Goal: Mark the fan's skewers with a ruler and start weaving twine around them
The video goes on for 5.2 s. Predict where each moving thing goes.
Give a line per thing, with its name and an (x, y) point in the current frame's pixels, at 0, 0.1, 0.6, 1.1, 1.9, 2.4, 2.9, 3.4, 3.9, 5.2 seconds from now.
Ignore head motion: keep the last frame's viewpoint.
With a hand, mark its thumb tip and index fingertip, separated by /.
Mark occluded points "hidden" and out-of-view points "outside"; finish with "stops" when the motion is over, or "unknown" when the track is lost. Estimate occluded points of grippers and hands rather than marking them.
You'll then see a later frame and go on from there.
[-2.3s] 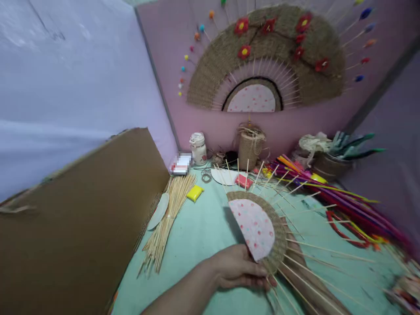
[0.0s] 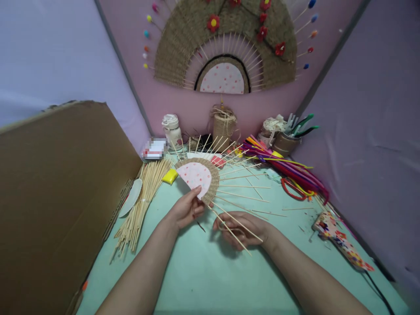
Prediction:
small woven skewer fan with pink dotted center: (202, 179) (203, 180) (209, 183) (213, 186) (210, 182) (207, 182) (206, 181) (202, 178) (202, 176) (216, 193)
strand of jute twine: (217, 222) (218, 222) (226, 228) (230, 228) (223, 227) (226, 227) (229, 226) (242, 208) (246, 200) (245, 198)
left hand: (203, 186)/(207, 196) (203, 187)/(207, 196) (211, 194)/(218, 196) (214, 198)/(220, 199) (211, 196)/(218, 195) (209, 194)/(216, 193) (207, 192)/(213, 190) (203, 189)/(209, 186) (204, 190)/(210, 187) (221, 216)/(227, 207)
right hand: (225, 225)/(216, 229) (228, 227)/(221, 230) (228, 199)/(227, 201) (226, 199)/(220, 196) (229, 198)/(229, 197) (231, 198)/(236, 199) (235, 201)/(238, 204) (259, 216)/(257, 224) (264, 198)/(264, 205) (255, 185)/(252, 189)

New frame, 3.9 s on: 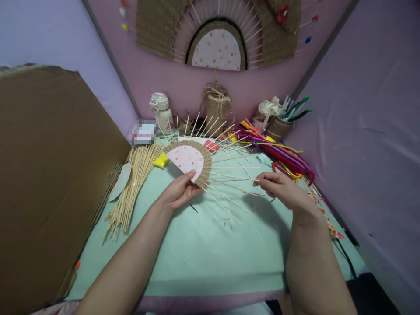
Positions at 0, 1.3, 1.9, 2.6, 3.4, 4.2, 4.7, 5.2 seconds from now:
small woven skewer fan with pink dotted center: (194, 160) (208, 176) (194, 167) (215, 183) (210, 176) (201, 171) (215, 182) (217, 183)
strand of jute twine: (238, 182) (236, 180) (237, 185) (238, 179) (238, 176) (243, 174) (236, 180) (238, 179)
left hand: (196, 173)/(202, 171) (212, 197)/(218, 189) (201, 185)/(204, 178) (216, 203)/(225, 193) (209, 199)/(221, 180) (202, 190)/(212, 177) (215, 201)/(227, 191) (213, 208)/(225, 184)
right hand: (255, 180)/(254, 187) (246, 168)/(244, 172) (258, 186)/(258, 191) (244, 166)/(244, 170) (248, 166)/(247, 170) (263, 170)/(263, 174) (237, 171)/(236, 174) (243, 168)/(243, 171)

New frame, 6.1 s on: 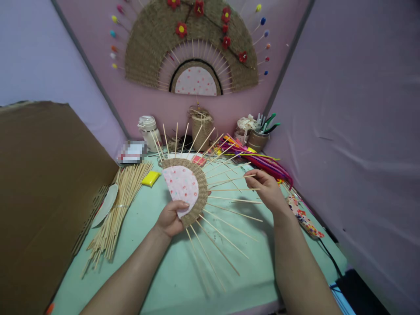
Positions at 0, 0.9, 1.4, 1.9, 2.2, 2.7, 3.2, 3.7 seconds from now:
small woven skewer fan with pink dotted center: (191, 190) (203, 197) (199, 197) (204, 206) (206, 206) (202, 207) (204, 208) (199, 205)
strand of jute twine: (230, 181) (228, 188) (222, 188) (222, 187) (224, 186) (236, 181) (241, 188) (236, 184)
left hand: (188, 206)/(202, 189) (197, 216)/(214, 202) (187, 206)/(200, 194) (190, 222)/(206, 204) (193, 225)/(209, 202) (190, 221)/(208, 202) (193, 220)/(215, 199) (190, 215)/(208, 198)
right hand: (246, 177)/(245, 177) (233, 177)/(235, 180) (227, 178)/(228, 181) (223, 181)/(224, 184) (224, 180)/(226, 184) (250, 173)/(249, 175) (257, 171)/(255, 172) (255, 172)/(255, 174)

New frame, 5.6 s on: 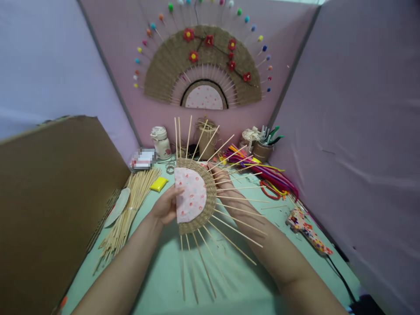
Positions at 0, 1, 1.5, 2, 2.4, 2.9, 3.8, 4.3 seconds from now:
small woven skewer fan with pink dotted center: (199, 194) (189, 208) (185, 210) (182, 211) (184, 210) (182, 209) (183, 211) (193, 217)
strand of jute twine: (211, 170) (203, 177) (199, 180) (206, 178) (209, 177) (210, 175) (213, 179) (200, 180)
left hand: (185, 190)/(191, 183) (174, 198)/(183, 190) unknown
right hand: (205, 161)/(208, 169) (198, 167)/(202, 170) (196, 168)/(202, 172) (214, 167)/(212, 170) (221, 171)/(222, 172) (223, 166)/(225, 167) (228, 166)/(230, 167) (196, 173)/(198, 176)

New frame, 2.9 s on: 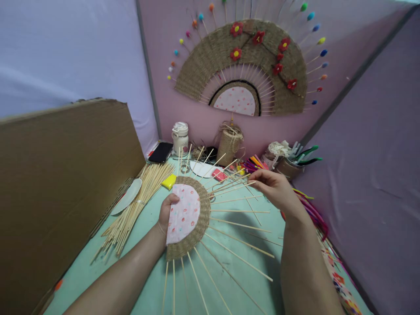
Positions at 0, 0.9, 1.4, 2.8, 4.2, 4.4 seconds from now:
small woven skewer fan with pink dotted center: (192, 217) (192, 219) (202, 230) (198, 226) (201, 233) (201, 233)
strand of jute twine: (230, 186) (232, 191) (216, 189) (236, 188) (212, 191) (215, 189)
left hand: (178, 201)/(192, 195) (179, 204)/(193, 198) (187, 213)/(208, 204) (186, 208)/(198, 205) (188, 214)/(206, 209) unknown
right hand: (248, 181)/(249, 182) (253, 181)/(254, 183) (213, 179)/(214, 183) (254, 180)/(259, 183) (212, 184)/(212, 185) (218, 179)/(222, 175)

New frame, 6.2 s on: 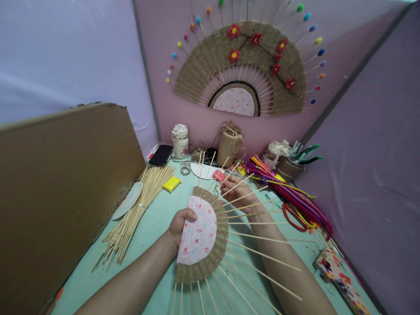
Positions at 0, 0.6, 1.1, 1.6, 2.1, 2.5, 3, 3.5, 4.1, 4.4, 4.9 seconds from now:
small woven skewer fan with pink dotted center: (207, 234) (207, 237) (206, 234) (203, 226) (205, 231) (206, 233) (207, 234) (207, 236) (205, 234) (202, 229) (201, 231)
left hand: (195, 219)/(212, 216) (195, 219)/(214, 216) (194, 218)/(209, 216) (196, 213)/(208, 212) (200, 219)/(213, 215) (201, 223)/(211, 217) (200, 224)/(211, 216) (194, 222)/(212, 215) (193, 220)/(208, 216) (189, 214)/(207, 203) (188, 215)/(206, 207)
right hand: (223, 181)/(226, 180) (218, 190)/(218, 187) (222, 185)/(219, 182) (277, 172)/(276, 169) (218, 208)/(212, 197) (223, 204)/(217, 198) (226, 198)/(217, 202) (225, 198)/(215, 205) (226, 196)/(219, 191) (270, 169)/(266, 163) (218, 190)/(212, 185)

